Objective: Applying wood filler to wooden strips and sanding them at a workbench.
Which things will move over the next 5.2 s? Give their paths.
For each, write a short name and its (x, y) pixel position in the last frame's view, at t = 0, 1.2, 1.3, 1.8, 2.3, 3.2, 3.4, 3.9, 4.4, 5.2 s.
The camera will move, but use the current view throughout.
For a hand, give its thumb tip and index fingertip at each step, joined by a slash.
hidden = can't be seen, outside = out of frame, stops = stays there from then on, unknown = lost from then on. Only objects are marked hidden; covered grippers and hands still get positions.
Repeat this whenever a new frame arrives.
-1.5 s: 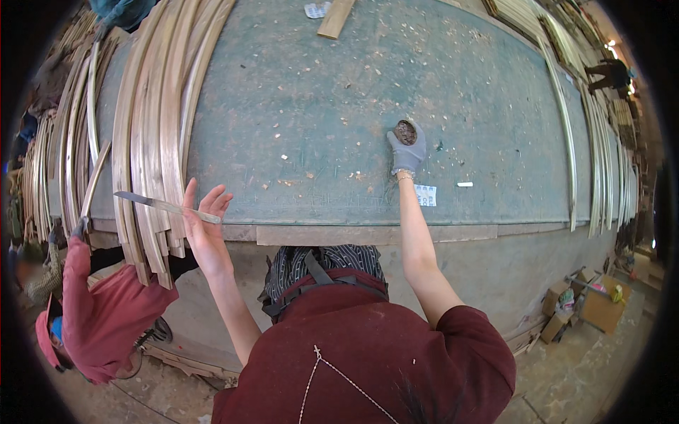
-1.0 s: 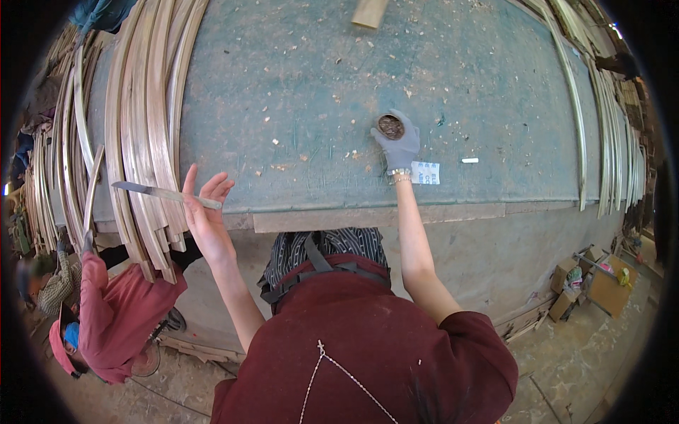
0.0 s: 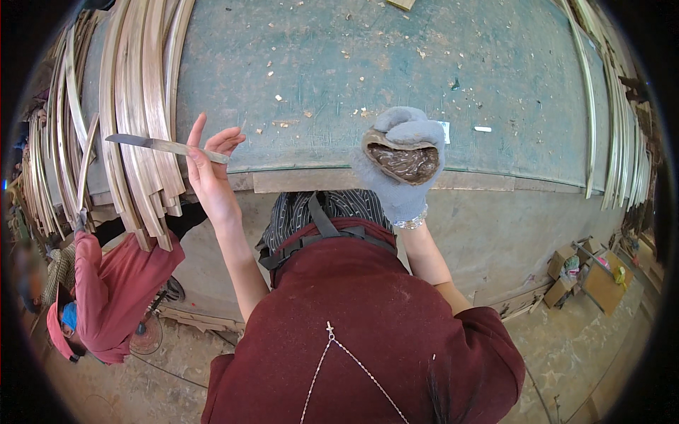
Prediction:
metal putty knife: (168, 146) (186, 144) (201, 143) (251, 134) (261, 140) (283, 155) (282, 175) (289, 154) (295, 136) (450, 111)
small brown cup of wood filler: (401, 159) (413, 69) (407, 61) (396, 61) stops
long wooden strip with a knot: (153, 85) (153, 85) (153, 85) (153, 85) (144, 94) (273, 100) (270, 92) (359, 96) (275, 103) (261, 208)
left hand: (187, 147)/(204, 117) (199, 154)/(214, 128) (205, 149)/(221, 126) (243, 157)/(242, 161) (191, 203)/(170, 175) (263, 313)/(256, 303) (236, 307)/(234, 305) (237, 264)/(228, 256) (250, 237)/(253, 204) (262, 215)/(269, 205)
right hand: (351, 160)/(388, 128) (391, 65)/(411, 56) (389, 60)/(416, 45) (232, 110)/(225, 119) (163, 113)/(176, 121) (235, 186)/(252, 158) (232, 206)/(248, 164) (285, 230)/(246, 230) (267, 142)/(266, 154) (427, 128)/(445, 122)

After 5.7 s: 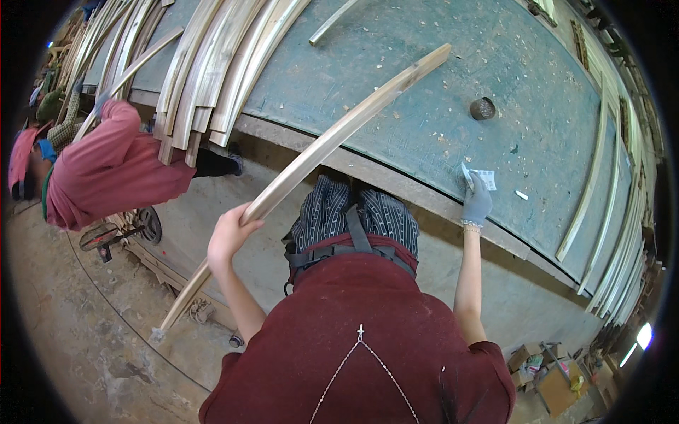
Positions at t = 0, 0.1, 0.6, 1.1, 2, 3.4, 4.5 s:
long wooden strip with a knot: (302, 166) (297, 168) (304, 141) (299, 129) (294, 133) (309, 172) (333, 158)
white sandpaper piece with blue print: (483, 179) (468, 171) (412, 79) (386, 80) (423, 63) (438, 97) (432, 137)
left hand: (263, 227)/(259, 209) (253, 237)/(247, 212) (230, 247)/(234, 206) (229, 238)/(228, 205) (226, 236)/(235, 192) (257, 240)/(266, 203) (249, 244)/(256, 207)
right hand: (468, 183)/(472, 173) (471, 178)/(474, 167) (413, 87)/(406, 64) (413, 89)/(406, 62) (434, 75)/(428, 47) (428, 121)/(428, 97) (443, 142)/(463, 123)

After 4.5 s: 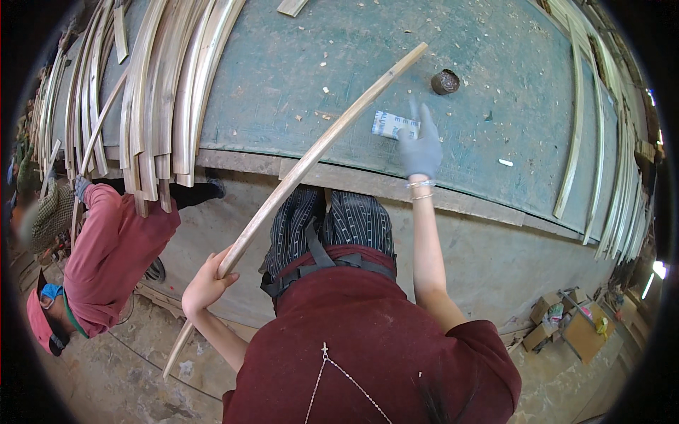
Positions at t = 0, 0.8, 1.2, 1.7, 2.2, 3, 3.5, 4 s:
metal putty knife: hidden (529, 93) (556, 120) (559, 127) (563, 134) (469, 87) (463, 91) (391, 75)
long wooden strip with a knot: (289, 184) (394, 148) (417, 159) (441, 183) (426, 163) (323, 159) (319, 173) (304, 197)
left hand: (237, 279)/(234, 242) (253, 278)/(256, 244) (253, 281)/(256, 250) (253, 278)/(254, 249) (253, 273)/(259, 244) (292, 271)/(286, 261) (297, 279)/(287, 267) (280, 317)/(269, 301)
right hand: (408, 129)/(425, 104) (505, 97)/(496, 61) (530, 129)/(521, 74) (573, 221)/(559, 101) (550, 138)/(534, 86) (478, 97)/(469, 88) (475, 99)/(465, 88) (402, 89)/(397, 73)

